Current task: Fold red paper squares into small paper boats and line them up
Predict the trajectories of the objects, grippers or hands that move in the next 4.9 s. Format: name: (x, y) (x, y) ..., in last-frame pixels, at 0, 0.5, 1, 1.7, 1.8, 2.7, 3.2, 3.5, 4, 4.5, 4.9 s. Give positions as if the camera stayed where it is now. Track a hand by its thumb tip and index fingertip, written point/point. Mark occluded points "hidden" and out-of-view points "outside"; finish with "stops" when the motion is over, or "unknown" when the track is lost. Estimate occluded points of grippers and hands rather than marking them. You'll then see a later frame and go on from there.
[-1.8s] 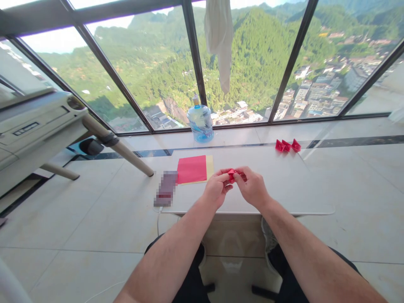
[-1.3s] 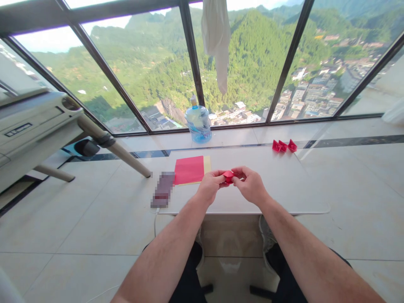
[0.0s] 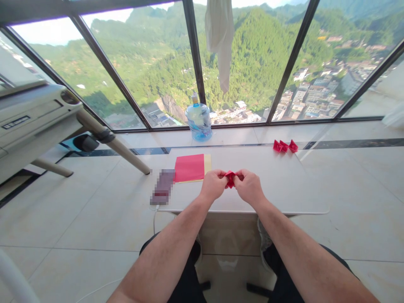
small red paper boat: (230, 179) (232, 177) (229, 175) (236, 171) (236, 171) (234, 174) (232, 175) (237, 173) (243, 173) stops
left hand: (230, 178)/(232, 179) (230, 178)/(233, 182) (229, 175)/(231, 176) (235, 172)/(239, 169) (233, 168)/(237, 167) (235, 171)/(233, 170) (232, 169)/(232, 168) (233, 168)/(235, 166) (238, 174)/(240, 165) stops

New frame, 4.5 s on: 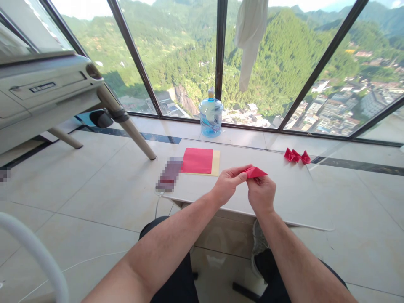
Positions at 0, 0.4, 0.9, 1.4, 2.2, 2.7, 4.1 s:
small red paper boat: (255, 173) (253, 173) (250, 169) (251, 169) (243, 172) stops
left hand: (250, 174)/(252, 166) (249, 174)/(251, 167) (249, 173)/(249, 164) (249, 174)/(246, 166) (244, 172)/(242, 167) (241, 170)/(240, 168) (246, 176)/(243, 173)
right hand: (246, 175)/(246, 174) (246, 176)/(244, 177) (244, 174)/(243, 174) (250, 171)/(252, 169) (247, 174)/(248, 170) (247, 174)/(248, 171) (244, 177)/(243, 174)

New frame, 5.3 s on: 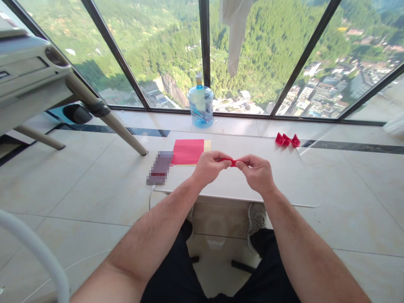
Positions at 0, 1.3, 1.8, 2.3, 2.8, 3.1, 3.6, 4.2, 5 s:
left hand: (234, 163)/(232, 161) (229, 157)/(229, 152) (226, 159)/(227, 154) (233, 169)/(235, 155) (236, 169)/(243, 163) (237, 165)/(239, 159) (235, 160)/(234, 157) (232, 161)/(231, 155) (234, 160)/(236, 158)

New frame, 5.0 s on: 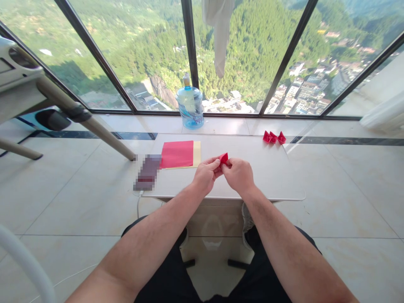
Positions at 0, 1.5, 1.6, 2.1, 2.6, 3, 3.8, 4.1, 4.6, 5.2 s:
small red paper boat: (224, 159) (261, 137) stops
left hand: (222, 160)/(225, 158) (234, 169)/(233, 168) (235, 170)/(233, 168) (235, 171)/(234, 169) (235, 171)/(234, 170) (234, 171)/(234, 170) (194, 169)/(193, 168) (188, 170)/(188, 170) stops
right hand: (224, 164)/(225, 171) (264, 144)/(261, 146) (265, 143)/(261, 145) (265, 142)/(262, 144) (264, 143)/(262, 142) (264, 143)/(262, 142) (197, 160)/(194, 158) (194, 155)/(193, 153) (191, 153)/(194, 150) (192, 149)/(195, 147)

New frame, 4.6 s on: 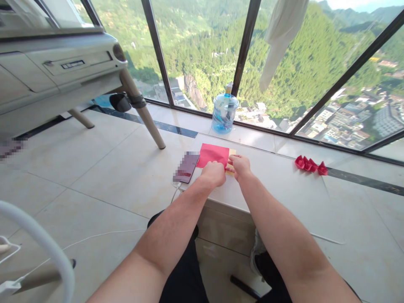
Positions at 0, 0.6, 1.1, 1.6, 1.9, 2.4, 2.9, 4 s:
red paper square: (213, 157) (214, 157) (214, 157) (213, 157) (213, 157) (214, 157) (214, 157) (258, 174)
left hand: (223, 174)/(221, 173) (222, 174)/(220, 172) (219, 171)/(218, 168) (219, 172)/(218, 168) (221, 170)/(219, 167) (219, 167)/(218, 166) (220, 167)/(219, 166) (251, 165)/(250, 162)

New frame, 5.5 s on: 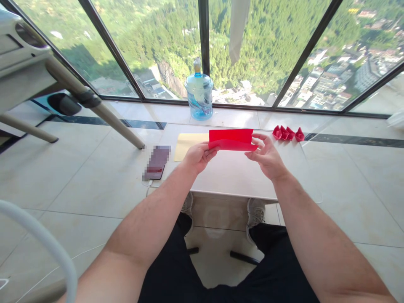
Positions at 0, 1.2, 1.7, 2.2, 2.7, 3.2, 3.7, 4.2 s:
red paper square: (231, 140) (235, 146) (236, 146) (236, 147) (234, 151) (244, 165) (242, 159) (240, 160)
left hand: (213, 146)/(214, 141) (221, 140)/(216, 144) (221, 138)/(216, 145) (220, 138)/(216, 145) (223, 142)/(219, 147) (236, 151)/(230, 153) (226, 136)/(221, 143) (228, 138)/(224, 142)
right hand: (249, 154)/(252, 136) (248, 145)/(250, 145) (249, 145)/(251, 146) (249, 144)/(251, 146) (246, 145)/(252, 134) (236, 150)/(240, 155) (242, 142)/(247, 146) (239, 143)/(244, 147)

